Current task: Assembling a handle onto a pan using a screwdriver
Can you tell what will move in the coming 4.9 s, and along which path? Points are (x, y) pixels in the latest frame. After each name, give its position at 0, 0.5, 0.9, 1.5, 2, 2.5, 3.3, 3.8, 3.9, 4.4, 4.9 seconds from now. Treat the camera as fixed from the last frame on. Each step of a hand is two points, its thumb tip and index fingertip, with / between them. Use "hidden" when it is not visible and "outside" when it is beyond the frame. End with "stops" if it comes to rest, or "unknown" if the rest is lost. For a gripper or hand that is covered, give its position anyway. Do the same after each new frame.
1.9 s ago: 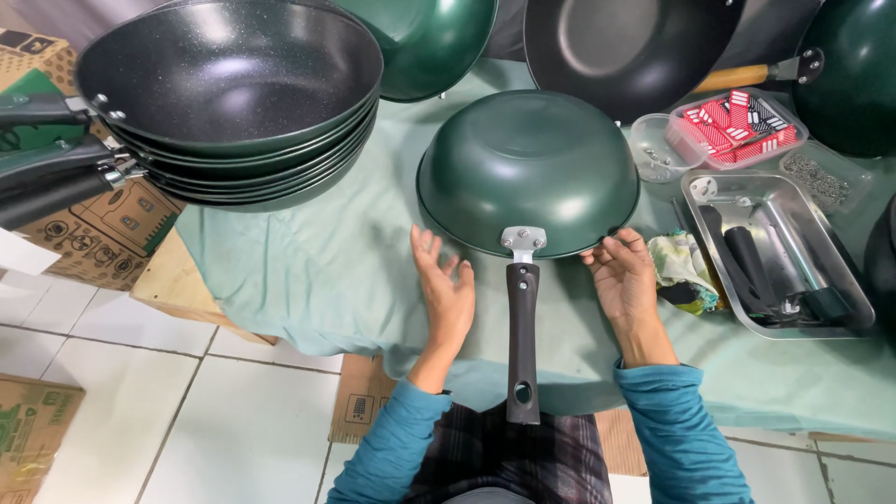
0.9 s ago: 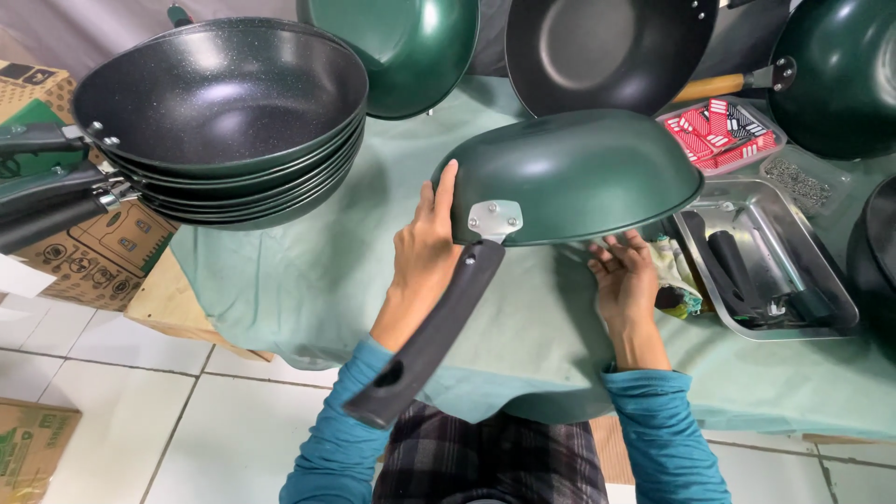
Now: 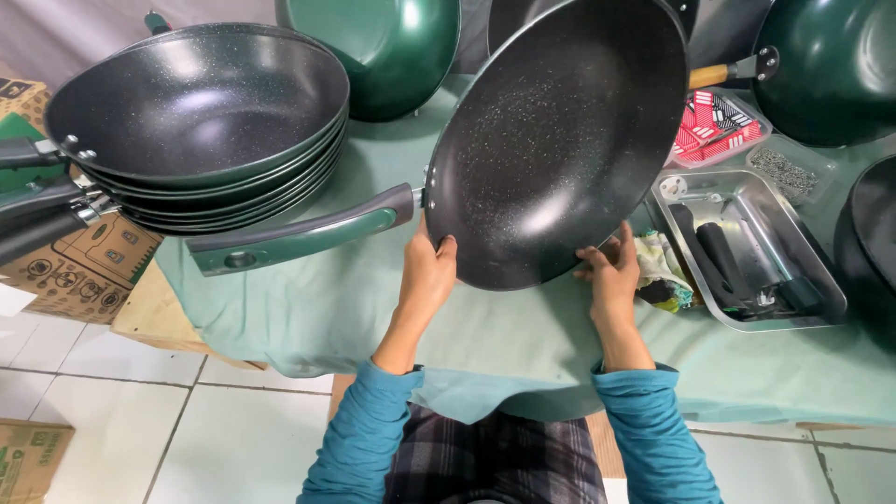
green wok with black speckled interior and green-black handle: (556, 144) (526, 173) (521, 182) (525, 191) (534, 197) (534, 183) (524, 180) (530, 177) (530, 179) (531, 191) (522, 197)
left hand: (449, 234)/(435, 201) (466, 263)/(453, 239) (460, 254)/(456, 250) (452, 246)/(453, 253) (462, 254)/(459, 253) (441, 215)/(430, 201) (428, 198)/(419, 189) (439, 206)/(427, 187) (429, 213)/(438, 218) (438, 254)/(441, 237) (441, 248)/(441, 244)
right hand: (592, 251)/(626, 227) (596, 253)/(615, 225) (602, 244)/(599, 224) (616, 245)/(607, 229) (624, 258)/(615, 240) (587, 279)/(575, 264) (595, 262)/(585, 249) (705, 274)/(688, 262) (717, 294)/(699, 277) (698, 284)/(690, 272) (671, 298)/(688, 281)

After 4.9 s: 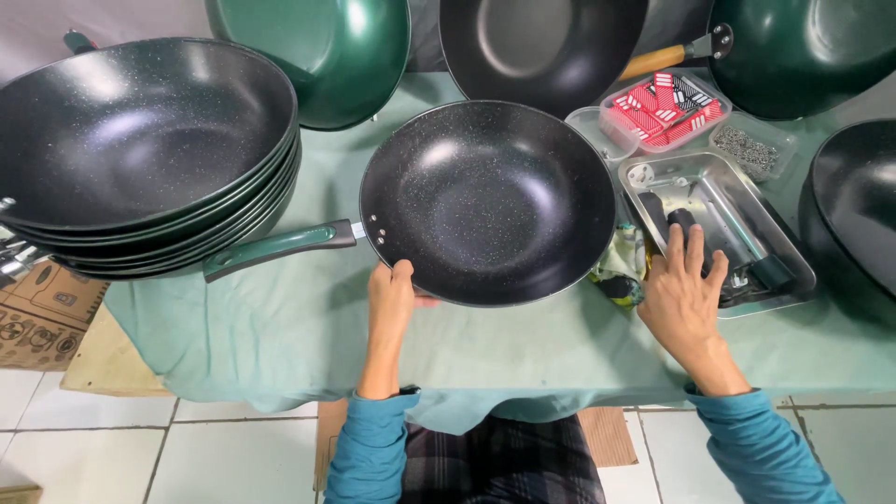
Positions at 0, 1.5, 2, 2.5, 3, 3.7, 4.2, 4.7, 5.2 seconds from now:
green wok with black speckled interior and green-black handle: (487, 203) (484, 202) (484, 202) (492, 199) (500, 199) (488, 130) (491, 124) (495, 130) (504, 129)
yellow-handled screwdriver: hidden (669, 260) (490, 223) (458, 204) (485, 202) (508, 157) (488, 150) (457, 160) (464, 160)
left hand: (408, 265)/(410, 257) (660, 283)/(657, 245) (412, 282)/(436, 273) (396, 229)/(388, 236) (420, 258)/(414, 248) (377, 193)/(339, 134) (368, 172)/(356, 143) (377, 194)/(343, 151) (381, 198)/(348, 154)
right hand: (647, 288)/(662, 270) (684, 311)/(693, 281) (527, 246)/(518, 211) (491, 215)/(487, 189) (519, 220)/(517, 197) (547, 182)/(540, 163) (528, 165)/(522, 144) (503, 164)/(495, 144) (513, 170)/(504, 150)

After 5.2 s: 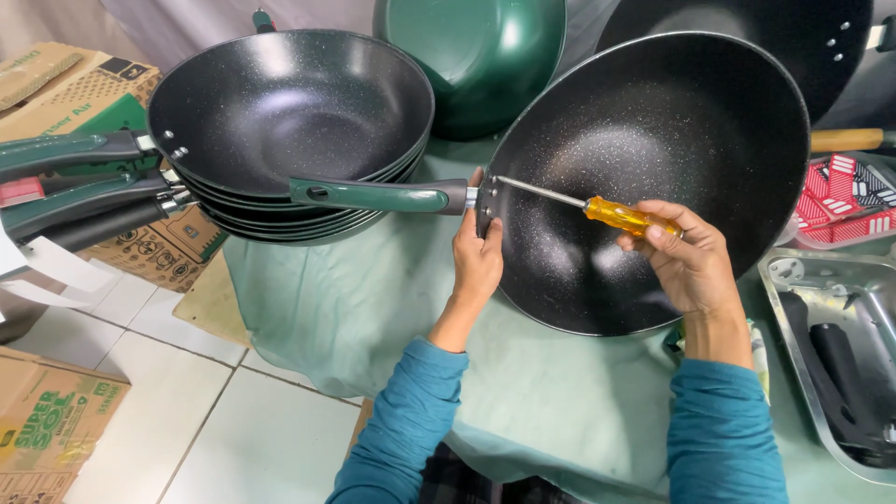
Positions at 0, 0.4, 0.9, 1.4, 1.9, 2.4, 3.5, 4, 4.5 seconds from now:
left hand: (494, 223)/(476, 173) (493, 223)/(476, 173) (494, 224)/(478, 174) (491, 224)/(481, 176) (491, 228)/(489, 189) (491, 227)/(481, 178) stops
right hand: (648, 233)/(642, 208) (646, 235)/(639, 210) (646, 239)/(669, 173) (648, 228)/(684, 181) (678, 225)/(697, 173) (677, 216)/(689, 195) (684, 217)/(685, 200) (683, 219)/(684, 201) (681, 218)/(681, 206)

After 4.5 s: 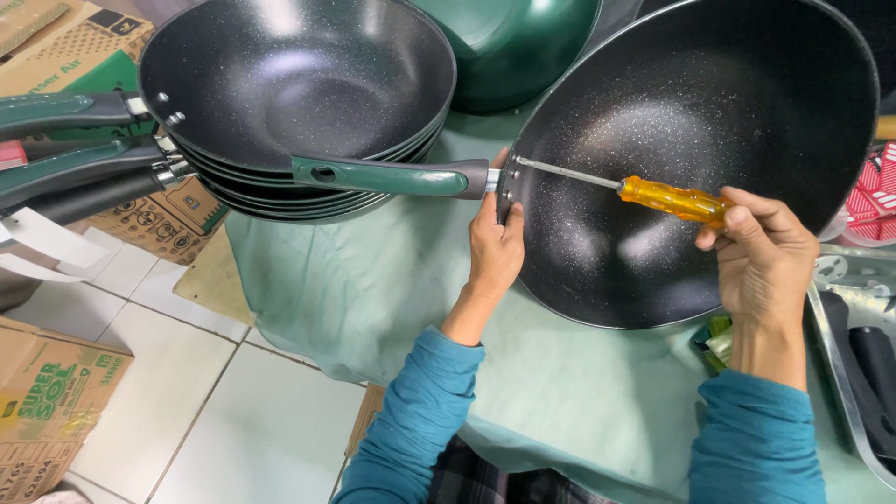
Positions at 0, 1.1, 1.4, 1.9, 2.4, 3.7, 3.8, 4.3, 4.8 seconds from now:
right hand: (732, 209)/(731, 195) (722, 216)/(733, 184) (723, 211)/(726, 187) (721, 209)/(721, 187) (718, 214)/(724, 182) (727, 214)/(740, 180) (727, 211)/(731, 192) (725, 211)/(726, 191) (728, 213)/(731, 175)

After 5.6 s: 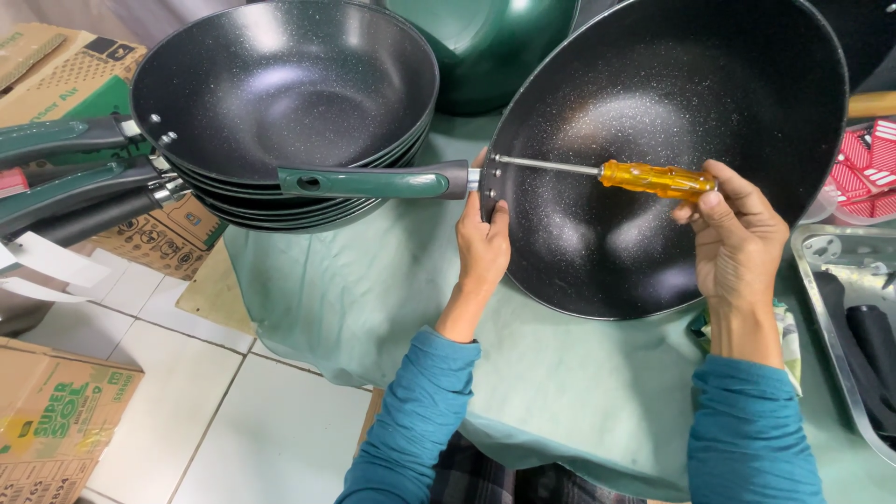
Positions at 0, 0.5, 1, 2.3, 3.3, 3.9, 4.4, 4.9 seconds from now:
right hand: (705, 193)/(710, 167) (705, 188)/(689, 172) (714, 188)/(701, 175) (707, 184)/(691, 174) (701, 196)/(721, 154) (707, 195)/(703, 162) (712, 187)/(703, 171) (705, 190)/(700, 174)

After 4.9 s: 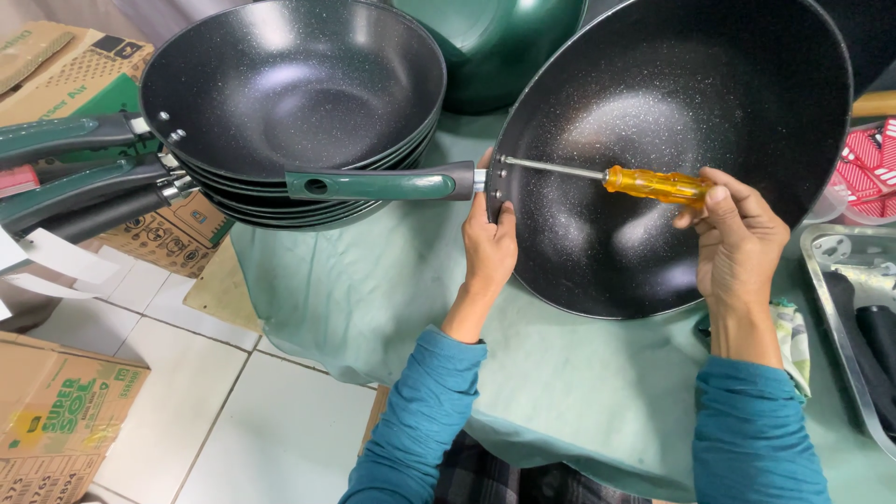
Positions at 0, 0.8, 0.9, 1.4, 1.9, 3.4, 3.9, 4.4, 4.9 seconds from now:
right hand: (712, 189)/(706, 173) (709, 190)/(705, 174) (708, 188)/(700, 178) (702, 197)/(709, 164) (702, 197)/(699, 172) (695, 205)/(700, 166) (709, 199)/(702, 177) (703, 198)/(699, 184) (697, 197)/(686, 181)

